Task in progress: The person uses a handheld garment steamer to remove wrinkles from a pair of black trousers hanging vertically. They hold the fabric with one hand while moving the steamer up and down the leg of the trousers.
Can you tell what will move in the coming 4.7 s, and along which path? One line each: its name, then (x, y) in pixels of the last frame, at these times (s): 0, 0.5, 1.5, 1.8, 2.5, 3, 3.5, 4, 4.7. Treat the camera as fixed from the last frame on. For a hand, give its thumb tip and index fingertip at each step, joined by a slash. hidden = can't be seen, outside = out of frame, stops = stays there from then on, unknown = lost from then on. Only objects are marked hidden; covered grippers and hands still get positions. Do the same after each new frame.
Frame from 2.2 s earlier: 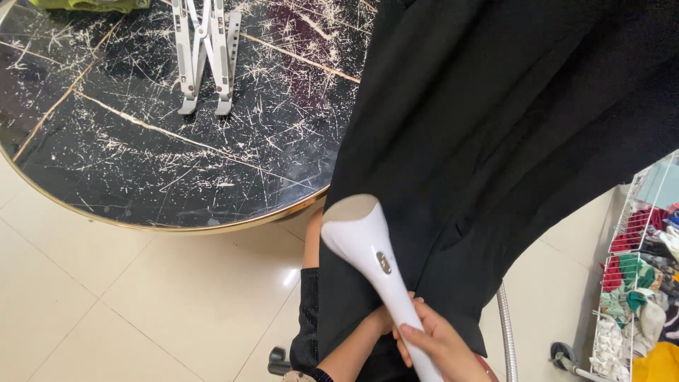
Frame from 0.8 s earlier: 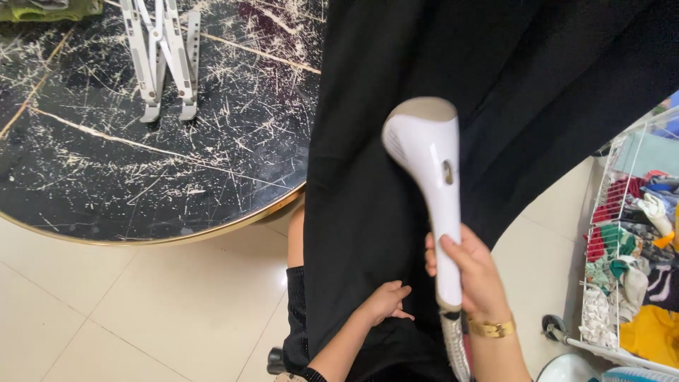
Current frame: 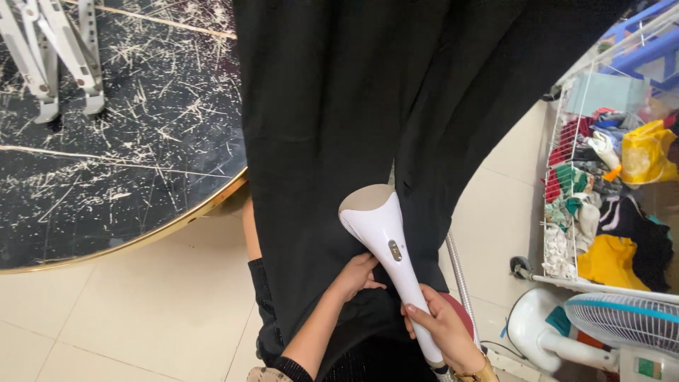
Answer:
white garment steamer wand: (390, 255) (428, 264) (425, 179) (428, 184) (430, 250) (438, 231) (471, 194) (439, 240) (456, 194)
black trousers: (371, 122) (369, 123) (366, 122) (360, 123) (365, 125) (361, 121) (350, 115) (346, 104) (342, 67)
left hand: (380, 252)/(383, 251) (378, 252)/(371, 253) (373, 258)/(375, 257) (374, 257)/(373, 257) (378, 253)/(378, 263) (377, 253)/(383, 260) (375, 253)/(379, 264) (375, 254)/(363, 255) (375, 253)/(370, 266)
right hand: (405, 305)/(402, 296) (438, 320)/(432, 304) (424, 224)/(422, 214) (427, 227)/(424, 219) (436, 288)/(431, 280) (441, 271)/(437, 262) (466, 239)/(461, 238) (443, 280)/(438, 267) (457, 236)/(450, 226)

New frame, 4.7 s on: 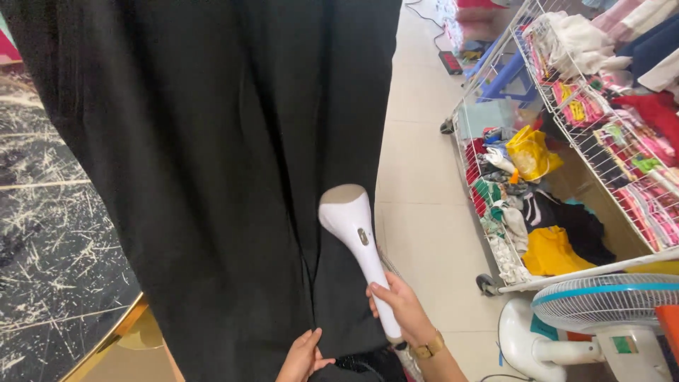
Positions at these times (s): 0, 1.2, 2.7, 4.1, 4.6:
white garment steamer wand: (360, 246) (345, 179) (364, 287) (310, 143) (307, 196)
black trousers: (239, 170) (236, 190) (268, 186) stops
left hand: (320, 326)/(319, 340) (318, 330)/(322, 334) (316, 318)/(327, 328) (313, 320)/(323, 331) (313, 320)/(307, 326)
right hand: (371, 284)/(366, 276) (349, 222)/(348, 220) (381, 337)/(376, 334) (315, 192)/(318, 189) (313, 236)/(315, 236)

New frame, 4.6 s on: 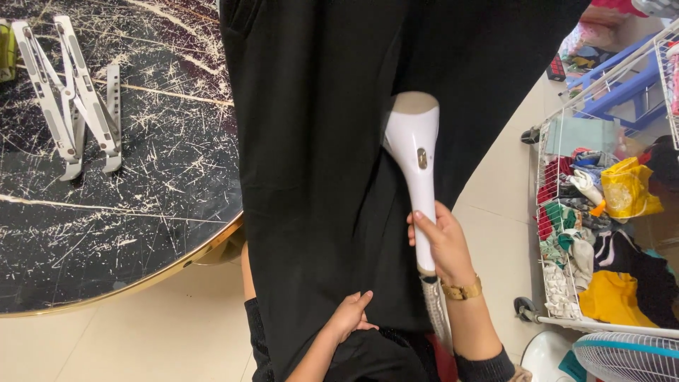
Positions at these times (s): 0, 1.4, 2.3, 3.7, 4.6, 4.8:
white garment steamer wand: (418, 170) (448, 253) (408, 281) (419, 217) (501, 29) (508, 12)
black trousers: (355, 154) (360, 153) (362, 158) (371, 129) stops
left hand: (370, 290)/(358, 293) (372, 291)/(374, 295) (376, 293)/(376, 303) (378, 293)/(377, 299) (376, 292)/(384, 289) (375, 292)/(384, 294)
right hand: (414, 211)/(413, 212) (449, 290)/(444, 285) (417, 321)/(415, 318) (421, 259)/(416, 265) (474, 99)/(471, 100) (477, 82)/(475, 81)

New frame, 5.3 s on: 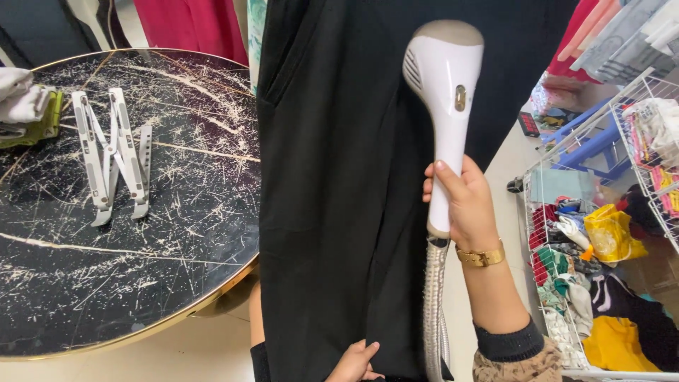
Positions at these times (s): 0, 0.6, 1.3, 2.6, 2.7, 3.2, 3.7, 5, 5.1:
white garment steamer wand: (449, 114) (421, 176) (411, 301) (416, 323) (416, 325) (423, 326) (430, 329) (411, 313) (414, 306)
black trousers: (366, 180) (361, 178) (365, 189) (329, 163) (328, 159) (326, 160) (338, 171) (341, 169) (341, 167)
left hand: (378, 341)/(385, 344) (378, 339)/(384, 344) (380, 339)/(379, 345) (377, 343)/(378, 344) (378, 343)/(378, 343) (375, 348)/(371, 342) (383, 348)/(387, 346) (395, 360)/(389, 361) (389, 357)/(384, 358)
right hand: (437, 162)/(437, 162) (415, 216)/(415, 219) (415, 341)/(416, 330) (425, 371)/(423, 359) (423, 374)/(420, 359) (433, 379)/(426, 361) (438, 377)/(434, 364) (418, 359)/(417, 350) (422, 355)/(420, 343)

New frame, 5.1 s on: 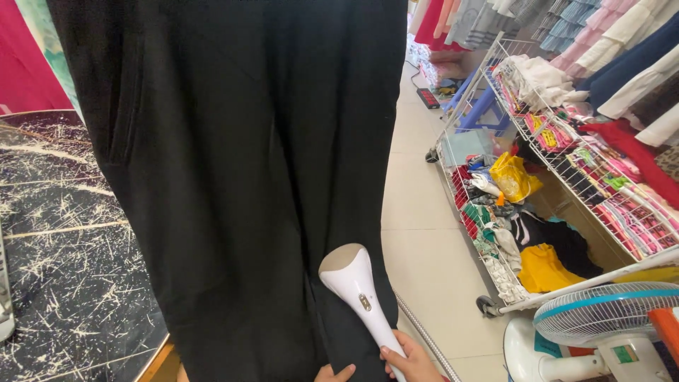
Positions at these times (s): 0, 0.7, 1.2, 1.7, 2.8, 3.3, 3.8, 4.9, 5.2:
white garment steamer wand: (364, 303) (351, 305) (368, 207) (374, 162) (355, 321) (344, 299) (336, 228) (336, 240) (343, 187)
black trousers: (260, 191) (268, 194) (270, 212) (272, 215) (272, 207) (271, 206) (271, 207) (273, 205) (276, 203)
left hand: (357, 358)/(354, 360) (345, 356)/(343, 356) (324, 361)/(330, 361) (321, 361)/(330, 365) (331, 353)/(338, 364) (329, 354)/(339, 362) (336, 362)/(341, 360) stops
right hand: (381, 347)/(379, 335) (370, 346)/(366, 334) (376, 245)/(373, 242) (379, 204)/(376, 202) (376, 356)/(373, 352) (361, 335)/(360, 333) (350, 269)/(348, 268) (347, 276)/(346, 277) (351, 226)/(349, 227)

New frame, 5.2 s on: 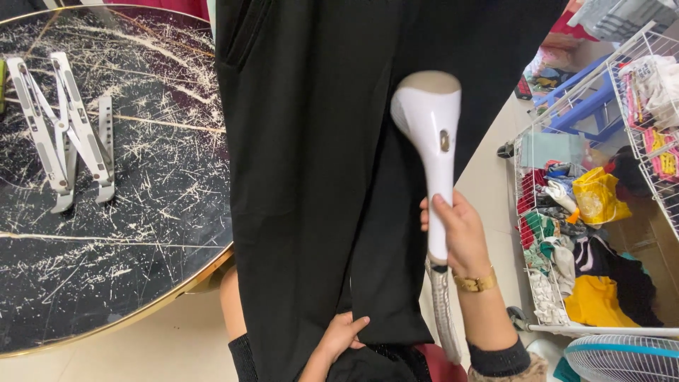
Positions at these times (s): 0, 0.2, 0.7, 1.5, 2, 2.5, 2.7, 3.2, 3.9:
white garment steamer wand: (437, 154) (457, 121) (510, 46) (395, 180) (363, 282) (359, 287) (364, 264) (394, 178) (359, 193)
black trousers: (350, 154) (349, 157) (351, 160) (346, 171) (356, 158) (357, 159) (353, 154) (347, 167) (330, 186)
left hand: (369, 315)/(373, 321) (369, 315)/(373, 323) (369, 316)/(373, 323) (371, 316)/(363, 329) (372, 316)/(359, 326) (369, 315)/(360, 325) (368, 315)/(363, 325) (366, 315)/(366, 325) (367, 316)/(355, 327)
right hand: (434, 196)/(430, 197) (452, 169)/(446, 169) (488, 105)/(484, 106) (407, 229)/(401, 225) (385, 330)/(378, 317) (380, 330)/(372, 320) (381, 306)/(377, 300) (404, 226)/(400, 222) (374, 247)/(369, 240)

